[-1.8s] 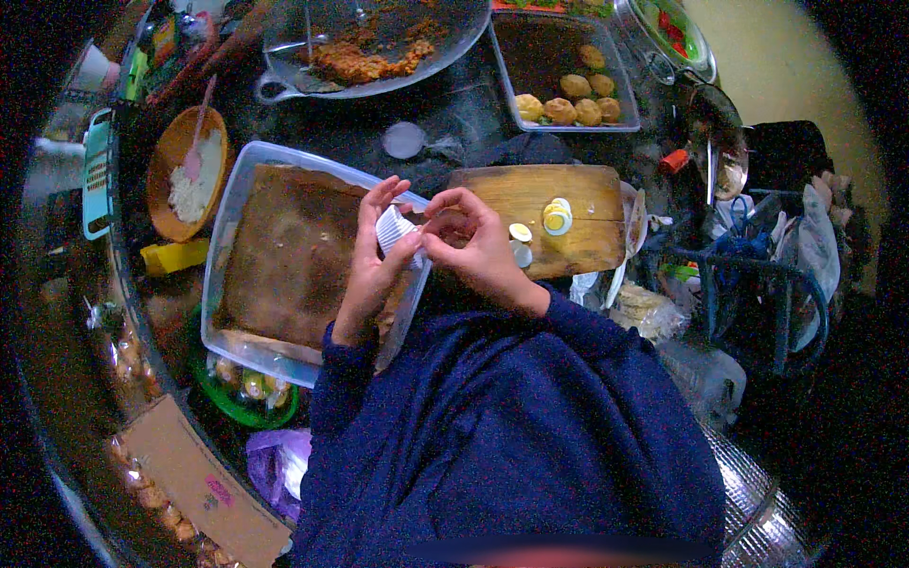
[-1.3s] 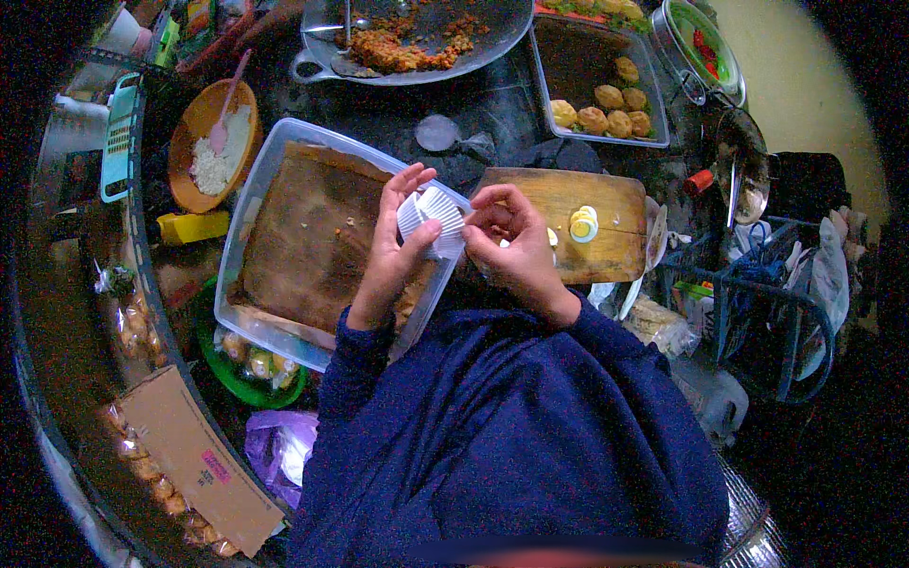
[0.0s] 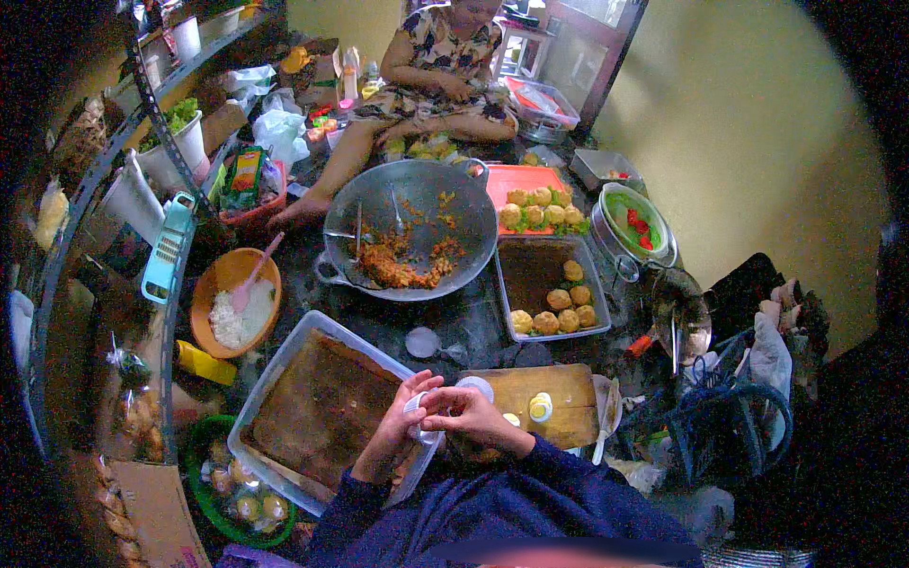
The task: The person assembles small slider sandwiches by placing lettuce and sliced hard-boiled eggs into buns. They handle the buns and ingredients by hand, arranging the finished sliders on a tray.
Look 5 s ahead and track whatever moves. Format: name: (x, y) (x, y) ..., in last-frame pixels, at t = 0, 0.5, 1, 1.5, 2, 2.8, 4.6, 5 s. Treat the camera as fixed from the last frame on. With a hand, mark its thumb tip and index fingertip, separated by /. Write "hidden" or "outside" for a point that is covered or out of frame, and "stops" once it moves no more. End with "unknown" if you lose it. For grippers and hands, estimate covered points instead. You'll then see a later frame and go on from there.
white paper liner: hidden hidden hidden hidden hidden (461, 422) (506, 389) (506, 389)
left hand: (422, 410)/(426, 370) (441, 415)/(423, 371) (440, 416)/(421, 370) (435, 416)/(423, 371) (433, 419)/(421, 374) (436, 420)/(419, 375) (424, 424)/(430, 380) (440, 429)/(424, 380)
right hand: (424, 424)/(418, 407) (434, 421)/(430, 400) (447, 420)/(449, 394) (436, 428)/(434, 398) (432, 426)/(427, 397) (483, 410)/(490, 382) (428, 437)/(426, 416) (433, 435)/(429, 412)

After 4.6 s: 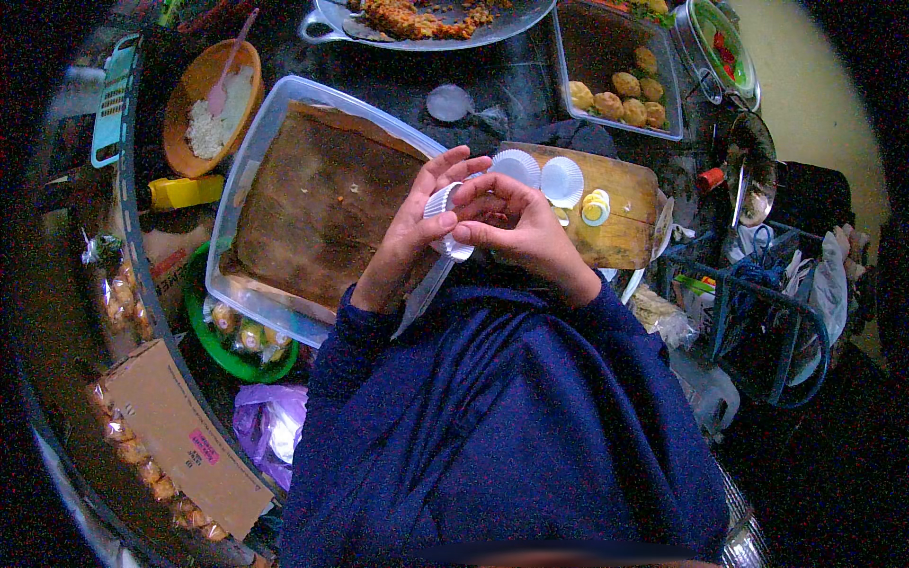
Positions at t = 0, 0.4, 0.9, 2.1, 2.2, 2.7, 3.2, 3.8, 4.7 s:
stack of white paper liners: (446, 216) (443, 208) (457, 186) (469, 181) (467, 181) (459, 185) (453, 186) (477, 157) (276, 404)
white paper liner: hidden hidden (487, 198) (615, 165) stops
clear plastic tub lined with brown paper: (327, 210) (327, 210) (327, 210) (327, 210) (327, 210) (327, 210) (327, 210) (327, 210) (331, 254)
left hand: (454, 215)/(464, 148) (476, 222)/(456, 148) (478, 205)/(455, 134) (480, 181)/(484, 130) (480, 185)/(485, 131) (486, 197)/(471, 136) (479, 196)/(459, 132) (503, 178)/(479, 106) (278, 388)/(254, 374)
right hand: (457, 233)/(456, 199) (465, 228)/(460, 194) (504, 205)/(506, 166) (478, 198)/(485, 174) (475, 199)/(482, 174) (477, 198)/(477, 164) (473, 197)/(473, 159) (503, 159)/(498, 138) (388, 136)/(384, 128)

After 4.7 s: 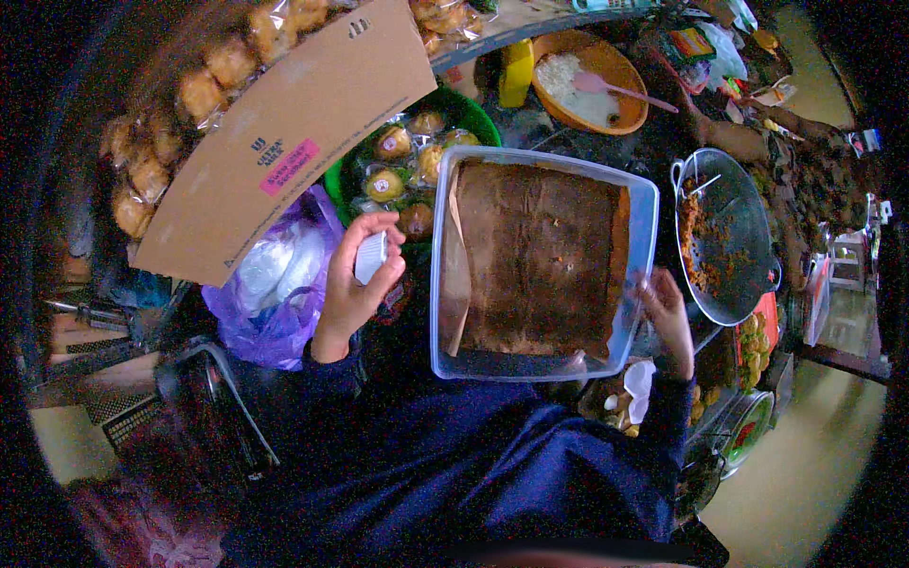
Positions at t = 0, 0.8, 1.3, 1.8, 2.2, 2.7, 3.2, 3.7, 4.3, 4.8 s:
stack of white paper liners: (371, 257) (348, 303) (297, 318) (348, 286) (389, 226) (457, 242) (487, 245) (412, 279) (363, 263) (336, 255)
clear plastic tub lined with brown paper: (541, 264) (496, 274) (426, 234) (490, 252) (627, 217) (766, 175) (780, 163) (842, 322) stops
left hand: (404, 257)/(395, 216) (373, 314)/(365, 284) (307, 321)/(290, 284) (360, 285)/(352, 252) (405, 209)/(413, 181) (468, 217)/(474, 201) (497, 223)/(502, 207) (420, 249)/(422, 234) (351, 243)/(356, 233) (321, 237)/(330, 228)
right hand: (642, 278)/(639, 268) (657, 204)/(635, 195) (507, 121)/(505, 123) (597, 281)/(598, 248) (696, 283)/(682, 273) (777, 215)/(767, 207) (783, 193)/(766, 190) (645, 153)/(636, 145) (463, 147)/(472, 148) (466, 136)/(478, 127)

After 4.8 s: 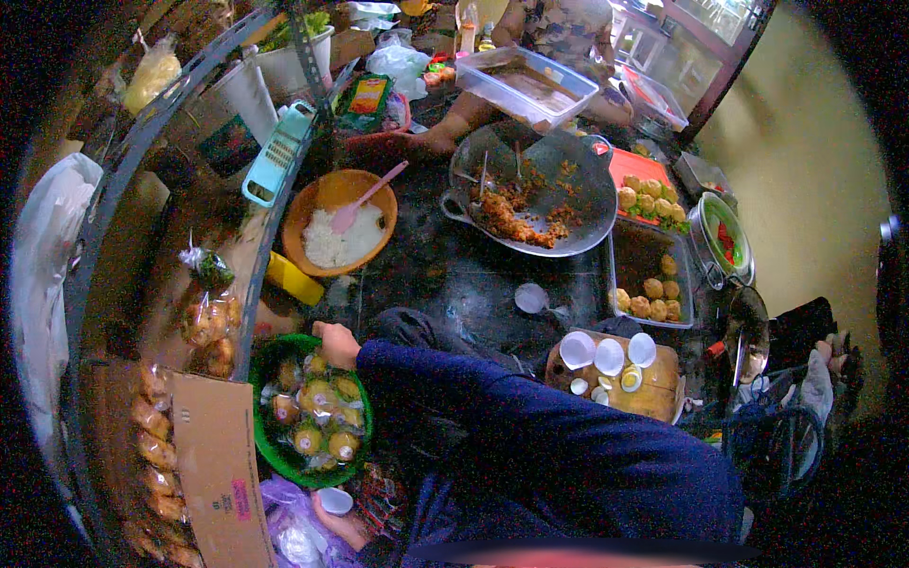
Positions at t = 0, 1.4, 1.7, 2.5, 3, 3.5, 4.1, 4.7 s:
stack of white paper liners: (335, 500) (354, 527) (358, 478) (462, 201) (461, 152) (460, 133) (522, 390) (517, 411)
green basket of wrapped buns: (311, 410) (373, 421) (444, 360) (602, 168) (591, 133) (492, 71) stops
left hand: (314, 499)/(314, 488) (338, 531)/(323, 505) (344, 483)/(333, 447) (468, 176)/(465, 161) (462, 128)/(469, 129) (464, 110)/(473, 109) (535, 365)/(526, 334) (525, 392)/(523, 351)
right hand: (318, 350)/(318, 335) (407, 341)/(410, 320) (496, 286)/(499, 265) (615, 169)/(618, 165) (607, 134)/(609, 140) (588, 103)/(586, 102) (523, 393)/(521, 368) (516, 419)/(518, 393)

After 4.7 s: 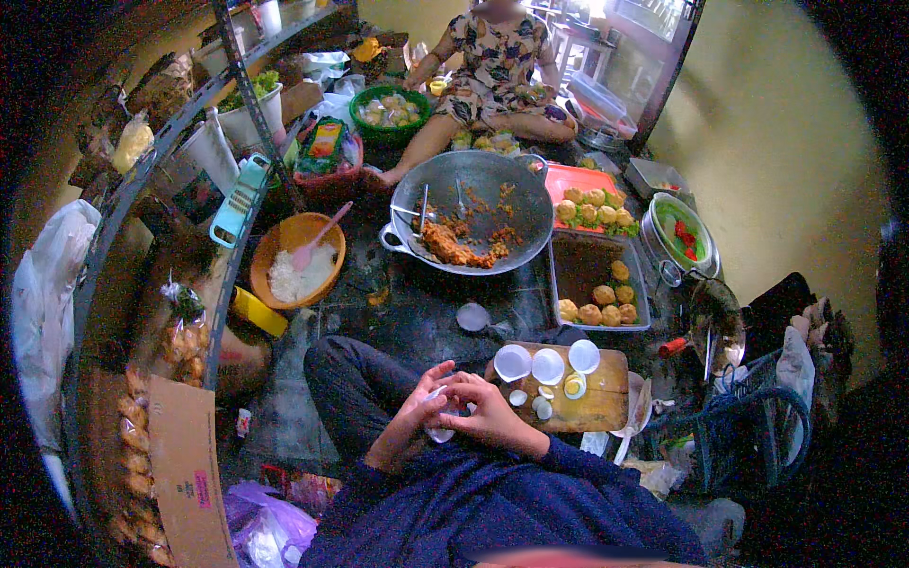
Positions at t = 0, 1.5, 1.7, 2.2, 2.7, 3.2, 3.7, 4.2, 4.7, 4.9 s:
stack of white paper liners: (439, 416) (431, 409) (433, 406) (433, 408) (428, 399) (430, 403) (424, 405) (421, 416) (366, 422) (356, 424)
left hand: (441, 397)/(449, 363) (440, 402)/(434, 357) (442, 398)/(435, 353) (443, 401)/(433, 356) (451, 406)/(431, 361) (454, 410)/(433, 364) (448, 409)/(425, 367) (444, 422)/(422, 381) (375, 422)/(353, 386) (369, 424)/(349, 396)
right hand: (435, 422)/(438, 399) (436, 415)/(430, 402) (436, 414)/(431, 398) (439, 416)/(432, 402) (443, 415)/(433, 409) (443, 421)/(438, 411) (440, 424)/(437, 414) (441, 431)/(445, 426) (452, 402)/(459, 400) (445, 410)/(453, 406)

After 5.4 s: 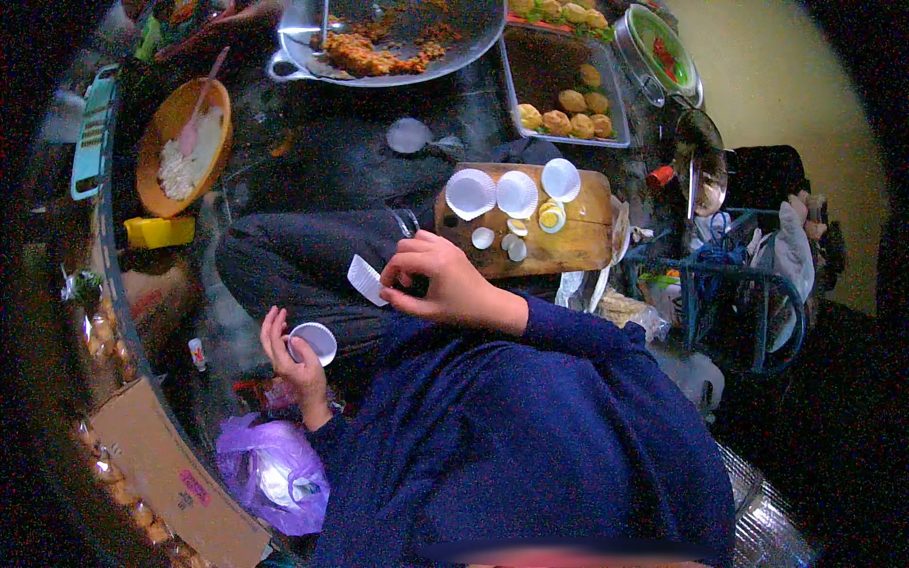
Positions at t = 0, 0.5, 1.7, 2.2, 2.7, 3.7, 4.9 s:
white paper liner: (366, 280) (377, 264) (395, 244) (422, 226) (396, 230) (389, 252) (398, 260)
slider bun with lettuce: (528, 118) (528, 118) (531, 108) (518, 104) (421, 240) (396, 257) (399, 264)
left hand: (298, 333)/(279, 311) (368, 286)/(355, 243) (376, 235)/(390, 216) (404, 229)/(408, 208) (382, 242)/(400, 211) (384, 246)/(401, 233) (384, 243)/(393, 239)
right hand: (389, 293)/(393, 285) (397, 294)/(400, 284) (526, 109)/(535, 99) (526, 104)/(507, 92) (433, 258)/(417, 210) (559, 213)/(564, 194) (549, 229)/(556, 216)

